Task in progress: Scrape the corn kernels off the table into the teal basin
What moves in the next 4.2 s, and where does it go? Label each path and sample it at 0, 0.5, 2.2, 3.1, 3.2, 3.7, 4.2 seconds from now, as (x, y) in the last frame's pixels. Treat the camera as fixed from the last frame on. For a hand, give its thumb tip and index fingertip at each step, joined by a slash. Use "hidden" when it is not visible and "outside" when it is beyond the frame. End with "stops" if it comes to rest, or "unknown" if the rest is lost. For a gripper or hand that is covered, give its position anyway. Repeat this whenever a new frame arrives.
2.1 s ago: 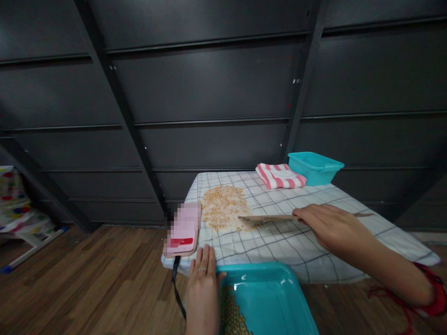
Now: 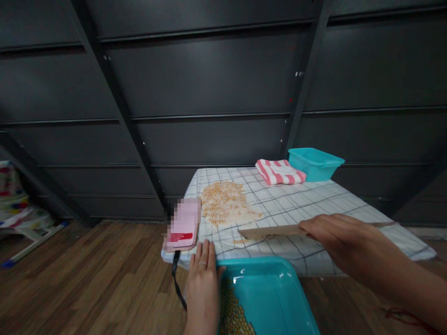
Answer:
brown cardboard strip: (307, 230) (295, 241) hidden (323, 233) (315, 233) (310, 232) (308, 251)
right hand: (328, 232)/(304, 239) (308, 245)/(293, 256) unknown

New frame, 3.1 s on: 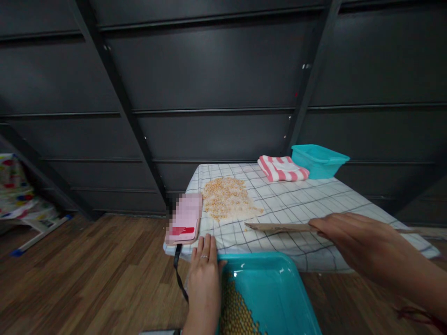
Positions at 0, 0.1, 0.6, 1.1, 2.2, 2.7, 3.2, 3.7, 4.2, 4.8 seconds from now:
brown cardboard strip: (328, 229) (320, 229) (315, 228) (313, 246) (308, 203) (308, 210) (296, 206) (311, 206) (306, 221) (306, 218)
right hand: (335, 229)/(312, 234) (331, 228)/(308, 232) (323, 230)/(306, 238) (325, 250)/(308, 256) (317, 204)/(297, 202) (322, 209)/(301, 209) (309, 206)/(288, 205) (327, 207)/(306, 207) (324, 221)/(303, 224) (323, 218)/(302, 220)

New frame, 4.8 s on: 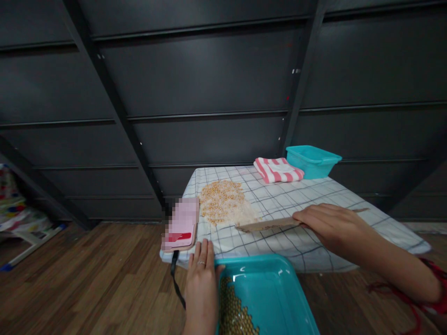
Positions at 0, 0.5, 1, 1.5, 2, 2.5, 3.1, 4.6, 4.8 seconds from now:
brown cardboard strip: (298, 220) (298, 218) (297, 217) (297, 222) (298, 233) (316, 235) (316, 239) (317, 247) (316, 244)
right hand: (313, 219)/(293, 221) (311, 217)/(293, 219) (309, 218)/(291, 219) (309, 224)/(292, 227) (314, 231)/(298, 242) (329, 233)/(317, 247) (327, 237)/(320, 253) (336, 246)/(318, 263) (323, 238)/(319, 260)

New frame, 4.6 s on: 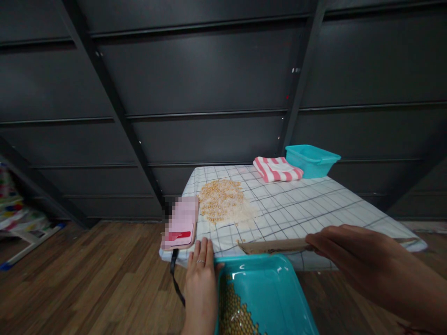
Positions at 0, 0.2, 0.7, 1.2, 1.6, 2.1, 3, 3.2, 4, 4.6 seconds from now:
brown cardboard strip: (317, 245) (316, 242) (317, 246) (314, 251) (317, 240) (317, 241) (318, 256) (320, 243) (310, 239) (311, 238)
right hand: (336, 244)/(319, 261) (324, 236)/(319, 258) (337, 247)/(311, 260) (345, 258)/(306, 264) (322, 237)/(314, 259) (320, 233)/(322, 258) (343, 254)/(317, 263) (328, 236)/(325, 258) (313, 236)/(312, 250) (317, 239)/(312, 250)

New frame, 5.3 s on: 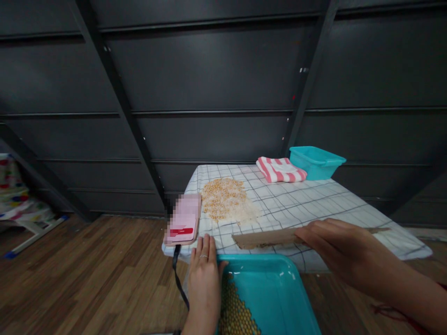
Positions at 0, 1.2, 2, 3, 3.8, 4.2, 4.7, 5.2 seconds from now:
brown cardboard strip: (305, 235) (304, 222) hidden (295, 205) (264, 180) (269, 180) (271, 184) (273, 185)
right hand: (306, 234)/(307, 251) (309, 223)/(290, 227) unknown

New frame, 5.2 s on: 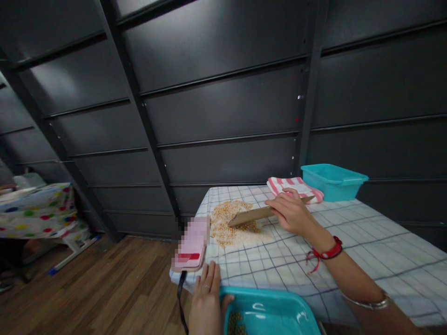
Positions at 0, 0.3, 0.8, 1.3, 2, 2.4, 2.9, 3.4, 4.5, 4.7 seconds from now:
brown cardboard strip: (270, 210) (272, 209) (275, 212) (282, 221) (285, 233) (281, 237) (280, 241) (282, 247) (313, 259) (320, 257)
right hand: (274, 207)/(264, 207) (276, 208)/(266, 206) (280, 208)/(271, 207) (287, 218)/(275, 218) (292, 231)/(278, 230) (288, 234)/(274, 234) (287, 236)/(273, 238) (292, 242)/(278, 245) (324, 258)/(304, 254) (331, 259)/(308, 254)

